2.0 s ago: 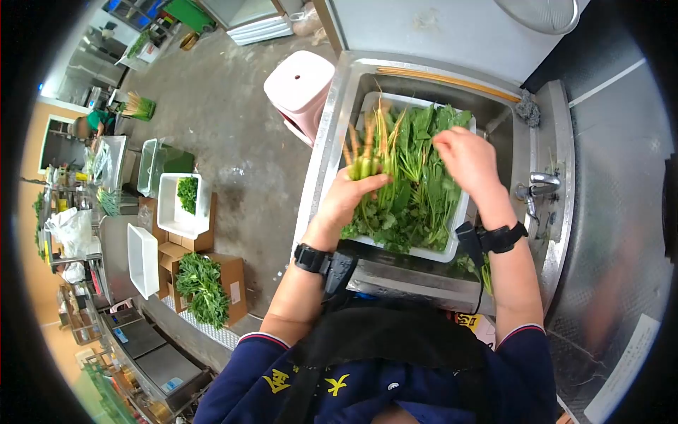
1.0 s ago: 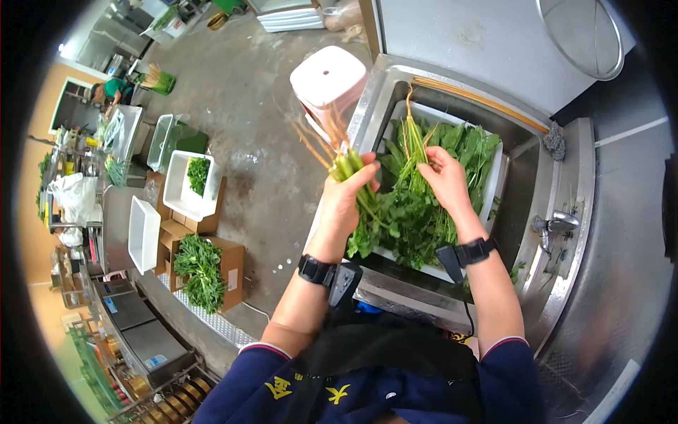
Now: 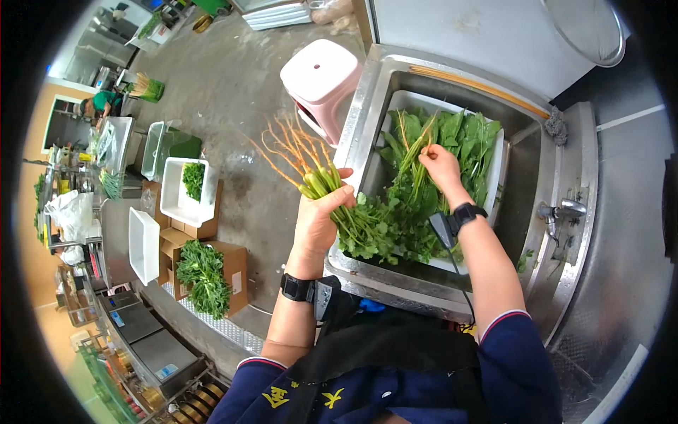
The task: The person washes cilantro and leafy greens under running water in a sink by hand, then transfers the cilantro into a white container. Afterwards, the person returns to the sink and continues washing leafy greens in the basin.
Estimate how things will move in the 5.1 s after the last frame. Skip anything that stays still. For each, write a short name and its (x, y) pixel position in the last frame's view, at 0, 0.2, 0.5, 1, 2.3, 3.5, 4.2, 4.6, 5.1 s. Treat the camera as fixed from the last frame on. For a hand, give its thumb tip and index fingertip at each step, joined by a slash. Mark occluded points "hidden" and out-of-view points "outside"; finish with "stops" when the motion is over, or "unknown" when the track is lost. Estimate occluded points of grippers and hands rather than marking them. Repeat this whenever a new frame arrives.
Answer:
bunch of cilantro with roots: (341, 207) (359, 203) (407, 186) (360, 201) (369, 201) (416, 202) (332, 209) (314, 202) (355, 211)
cilantro stalk with root: (418, 175) (443, 170) (462, 166) hidden hidden hidden hidden hidden hidden
left hand: (348, 184)/(348, 171) (373, 178)/(372, 167) (427, 167)/(427, 146) (363, 184)/(363, 171) (382, 182)/(379, 163) (435, 187)/(438, 176) (307, 184)/(310, 164) (299, 178)/(303, 162) (357, 188)/(357, 173)
right hand: (419, 155)/(427, 154) (455, 149)/(449, 140) (480, 136)/(464, 125) (428, 136)/(429, 140) (428, 142)/(427, 134) (441, 207)/(441, 186) (445, 225)/(442, 219) (482, 236)/(469, 218) (466, 181)/(473, 174)

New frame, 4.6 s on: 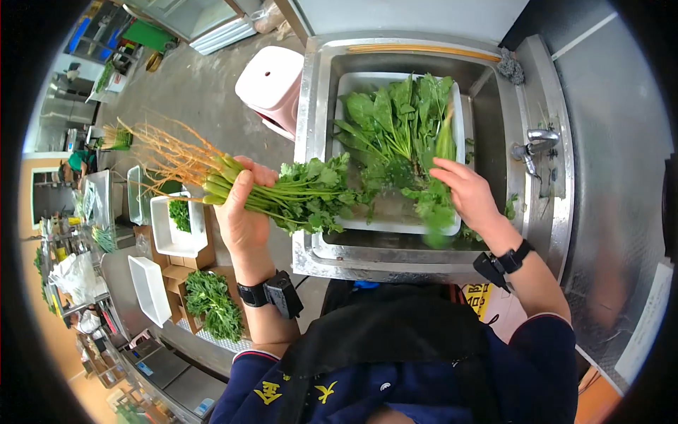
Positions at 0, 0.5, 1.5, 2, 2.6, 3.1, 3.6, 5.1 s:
bunch of cilantro with roots: (265, 193) (304, 191) (388, 175) (398, 174) (413, 171) (418, 172) (444, 176) (475, 171)
cilantro stalk with root: (493, 228) (493, 228) (493, 228) (487, 206) (449, 179) hidden hidden hidden
left hand: (244, 173)/(247, 160) (298, 169)/(298, 156) (396, 145)/(393, 137) (413, 142)/(409, 133) (436, 149)/(433, 127) (432, 153)/(431, 129) (466, 169)/(466, 147) (496, 160)/(496, 146)
right hand: (453, 189)/(434, 174) (428, 141)/(435, 133) (532, 234)/(530, 214) (521, 202)/(512, 196) (441, 132)/(452, 140) (446, 146)/(443, 140) (462, 158)/(459, 149) (502, 137)/(491, 136)

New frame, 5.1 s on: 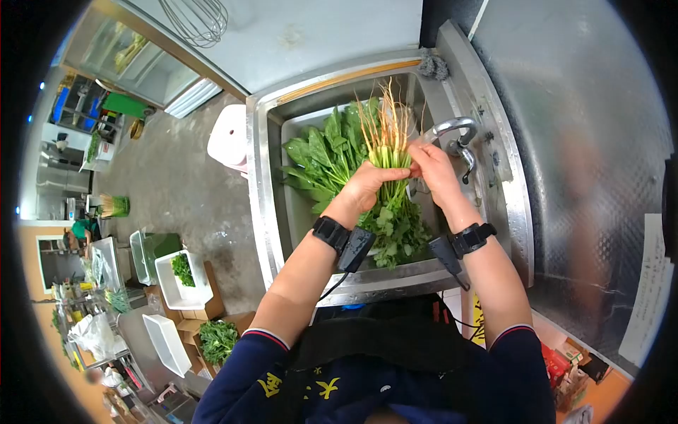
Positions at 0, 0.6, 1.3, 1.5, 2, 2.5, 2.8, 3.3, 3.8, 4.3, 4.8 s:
bunch of cilantro with roots: (392, 184) (398, 183) (401, 185) (396, 186) (393, 188) (415, 201) (415, 192) (411, 193) (402, 194) (413, 197) (416, 196)
left hand: (408, 169)/(409, 153) (411, 168)/(413, 156) (419, 181)/(415, 160) (404, 184)/(405, 165) (402, 189)/(407, 183) (406, 178)/(408, 178) (437, 198)/(434, 188) (428, 198)/(427, 194) (418, 195)/(421, 194) (430, 206)/(428, 207) (431, 206)/(432, 204)
right hand: (413, 143)/(404, 145) (411, 146)/(409, 151) (395, 150)/(391, 144) (398, 138)/(393, 137) (395, 144)/(394, 142) (410, 162)/(405, 155) (408, 140)/(402, 149) (410, 139)/(400, 150) (409, 140)/(397, 148) (406, 151)/(400, 157) (411, 156)/(405, 155)

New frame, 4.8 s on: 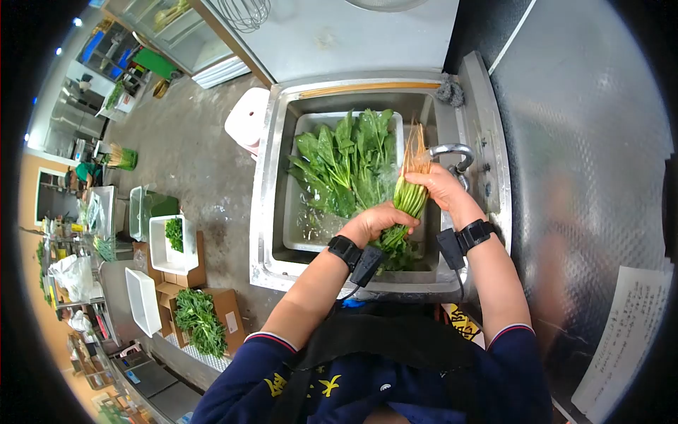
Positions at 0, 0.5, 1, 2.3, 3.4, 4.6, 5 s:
bunch of cilantro with roots: (405, 208) (404, 209) (402, 212) (386, 207) (387, 204) (399, 217) (392, 206)
left hand: (417, 220)/(418, 218) (418, 222)/(417, 223) (414, 228)/(413, 228) (399, 215)/(399, 217) (399, 208)/(402, 212) (407, 234)/(406, 235) (404, 217)/(406, 214)
right hand: (407, 170)/(402, 169) (400, 168)/(398, 171) (401, 152)/(395, 164) (401, 160)/(390, 160) (406, 167)/(398, 167) (401, 145)/(395, 158) (426, 149)/(407, 163)

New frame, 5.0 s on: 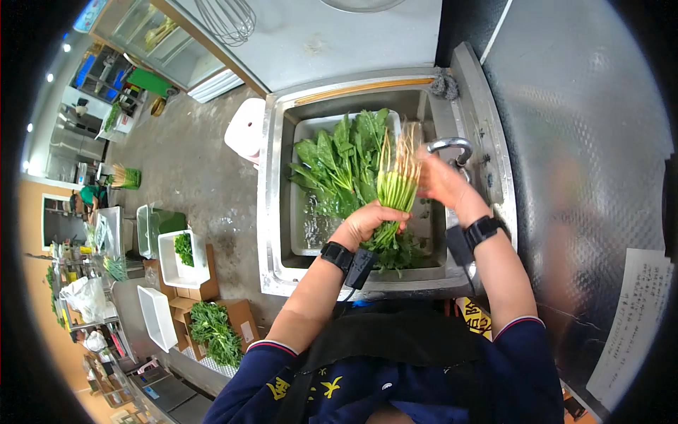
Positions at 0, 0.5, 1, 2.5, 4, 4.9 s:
left hand: (407, 215)/(409, 212) (414, 198)/(416, 194) (415, 196)/(417, 197) (410, 195)/(411, 195) (404, 192)/(406, 197) (416, 201)/(417, 200)
right hand: (422, 145)/(406, 160) (426, 161)/(419, 157) (414, 162)/(409, 162) (411, 156)/(407, 162) (414, 156)/(407, 162) (414, 162)/(406, 161)

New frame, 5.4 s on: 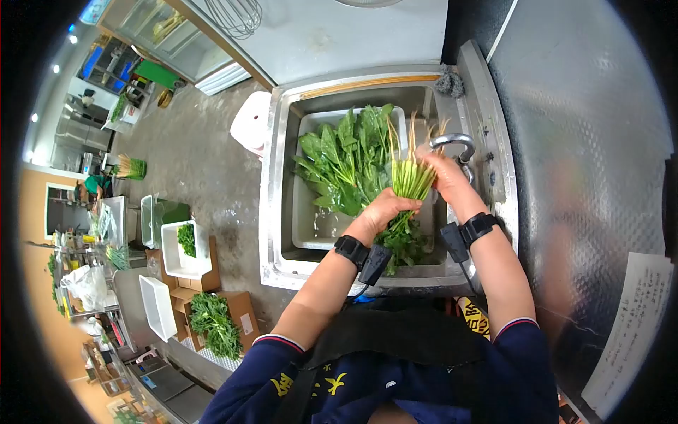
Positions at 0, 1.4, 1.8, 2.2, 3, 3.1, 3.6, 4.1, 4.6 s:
bunch of cilantro with roots: (406, 198) (413, 203) (402, 208) (387, 200) (365, 166) (355, 156) (371, 167) (371, 173) (316, 163)
left hand: (420, 200)/(419, 197) (424, 216)/(426, 212) (412, 220)/(412, 217) (395, 214)/(400, 208) (366, 150)/(376, 150) (369, 146)/(378, 148) (383, 176)/(388, 176) (380, 185)/(384, 186) (325, 172)/(329, 169)
right hand: (422, 150)/(416, 156) (412, 161)/(407, 162) (429, 126)/(421, 134) (396, 156)/(384, 157) (431, 182)/(417, 179) (409, 216)/(401, 222) (397, 181)/(394, 175) (395, 190)/(395, 182) (410, 173)/(406, 174)

